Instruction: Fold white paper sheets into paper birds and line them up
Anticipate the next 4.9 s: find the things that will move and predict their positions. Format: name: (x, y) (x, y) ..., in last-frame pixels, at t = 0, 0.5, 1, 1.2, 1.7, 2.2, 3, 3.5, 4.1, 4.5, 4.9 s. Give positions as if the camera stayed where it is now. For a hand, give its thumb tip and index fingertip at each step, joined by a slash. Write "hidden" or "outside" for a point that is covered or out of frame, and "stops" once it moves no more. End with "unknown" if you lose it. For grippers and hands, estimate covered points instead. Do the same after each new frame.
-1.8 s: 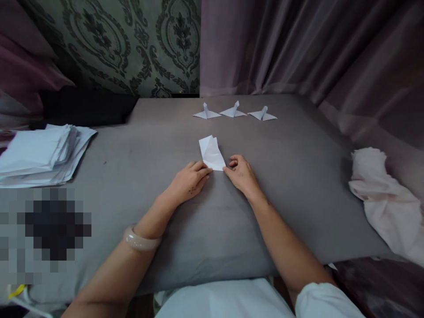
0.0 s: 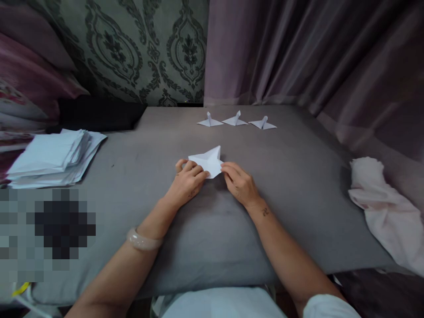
left hand: (203, 176)/(210, 175) (209, 183)/(213, 183) (212, 176)/(210, 176) (212, 175)/(210, 175) (216, 181)/(214, 177) (215, 178)/(213, 181) (215, 175)/(209, 181) (216, 176)/(209, 180) (213, 175)/(218, 170) (215, 177)/(224, 177) (215, 178)/(225, 178)
right hand: (228, 173)/(217, 171) (226, 178)/(219, 176) (233, 175)/(226, 171) (230, 178)/(225, 174) (233, 179)/(228, 179) (236, 179)/(230, 178) (232, 175)/(230, 178) (229, 176)/(231, 178) (231, 176)/(230, 178) (231, 176)/(231, 178) (235, 177)/(234, 173)

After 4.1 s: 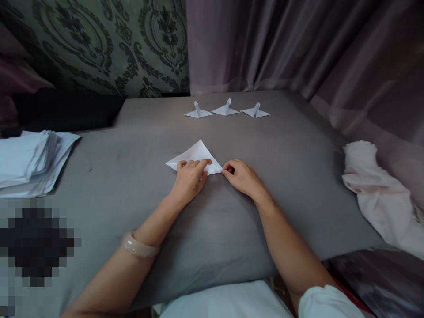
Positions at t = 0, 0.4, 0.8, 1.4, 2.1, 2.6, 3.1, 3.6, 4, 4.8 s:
left hand: (205, 171)/(210, 166) (206, 173)/(216, 172) (206, 175)/(218, 173) (206, 175)/(219, 173) (204, 174)/(215, 175) (190, 179)/(198, 159) (189, 166)/(197, 154) (192, 165)/(196, 163) (199, 170)/(199, 169) (202, 169)/(215, 167)
right hand: (224, 171)/(223, 173) (224, 170)/(224, 173) (228, 171)/(227, 167) (221, 171)/(226, 167) (221, 170)/(216, 166) (215, 172)/(213, 167) (213, 173)/(212, 168) (215, 176)/(210, 171) (210, 173)/(210, 174) (208, 177)/(208, 175)

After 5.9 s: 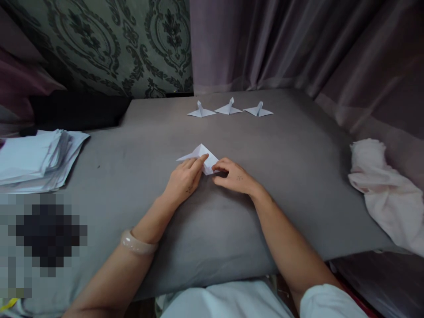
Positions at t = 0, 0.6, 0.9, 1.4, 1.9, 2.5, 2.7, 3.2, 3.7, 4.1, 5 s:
white paper being folded into a bird: (203, 159) (205, 159) (205, 159) (206, 158) (206, 159) (208, 159) (207, 160) (198, 152) (200, 159) (201, 156) (199, 154)
left hand: (201, 169)/(207, 156) (202, 177)/(209, 174) (201, 179)/(210, 175) (201, 179)/(217, 172) (195, 178)/(210, 177) (183, 164)/(187, 152) (190, 166)/(188, 144) (188, 169)/(197, 167) (205, 176)/(202, 177) (206, 173)/(206, 174) (209, 168)/(208, 161)
right hand: (213, 178)/(210, 174) (217, 169)/(217, 172) (222, 167)/(223, 169) (219, 168)/(223, 162) (227, 170)/(225, 162) (221, 169)/(222, 163) (222, 166)/(222, 165) (223, 164)/(215, 163) (222, 170)/(220, 171) (224, 168)/(221, 170) (225, 168)/(214, 165)

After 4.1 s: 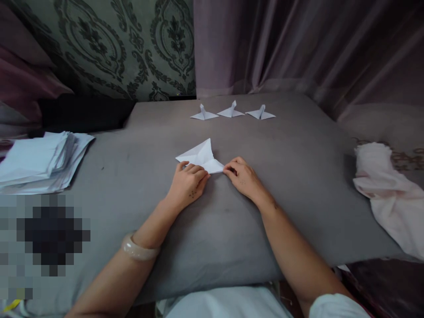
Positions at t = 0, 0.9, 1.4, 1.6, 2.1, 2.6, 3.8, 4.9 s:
white paper being folded into a bird: (203, 158) (201, 157) (202, 158) (205, 159) (203, 158) (209, 155) (205, 166) (200, 150)
left hand: (208, 176)/(208, 176) (211, 171)/(210, 164) (192, 165)/(199, 164) (196, 160)/(202, 159) (198, 165)/(204, 158) (205, 169)/(210, 166) (200, 173)/(209, 157) (196, 148)/(201, 145)
right hand: (226, 171)/(223, 173) (227, 171)/(216, 168) (224, 176)/(211, 170) (223, 176)/(209, 171) (224, 177)/(208, 169) (215, 173)/(211, 172) (219, 175)/(212, 175) (211, 152)/(212, 143)

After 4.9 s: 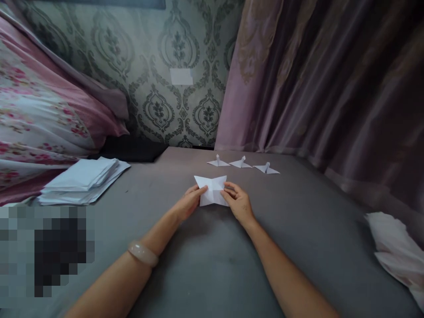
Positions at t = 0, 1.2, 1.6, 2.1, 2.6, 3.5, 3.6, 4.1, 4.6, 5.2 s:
white paper being folded into a bird: (212, 190) (217, 191) (216, 196) (215, 202) (212, 200) (215, 198) (215, 197) (213, 199) (208, 196) (212, 199)
left hand: (210, 187)/(213, 186) (209, 193)/(210, 190) (209, 194)/(211, 195) (212, 198)/(211, 198) (213, 198)/(211, 186) (216, 198)/(214, 196) (216, 198)/(214, 197) (214, 194)/(211, 199) (209, 191)/(205, 197) (211, 188)/(211, 197)
right hand: (221, 193)/(223, 186) (224, 194)/(222, 191) (223, 196)/(220, 195) (220, 199)/(219, 199) (219, 196)/(219, 197) (220, 194)/(219, 192) (220, 194)/(219, 192) (214, 199)/(213, 204) (210, 205)/(211, 207) (214, 199)/(210, 198)

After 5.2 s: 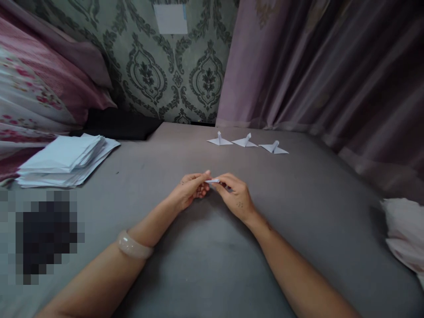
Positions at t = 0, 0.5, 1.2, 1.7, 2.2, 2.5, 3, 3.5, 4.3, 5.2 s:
white paper being folded into a bird: (213, 182) (219, 181) (213, 175) (217, 176) (216, 185) (217, 186) (217, 185) (218, 187) (217, 192) (216, 193)
left hand: (212, 171)/(212, 179) (221, 184)/(219, 188) (213, 173)/(213, 181) (214, 177)/(212, 172) (212, 186)/(212, 186) (213, 189)/(213, 185) (213, 190)/(213, 187) (208, 190)/(213, 193) (213, 193)/(211, 187) (216, 195)/(214, 184)
right hand: (215, 183)/(211, 181) (224, 173)/(221, 173) (218, 177)/(219, 178) (223, 177)/(225, 175) (223, 186)/(222, 186) (220, 190)/(222, 184) (222, 192)/(221, 186) (228, 193)/(220, 193) (221, 194)/(224, 187) (220, 195)/(219, 194)

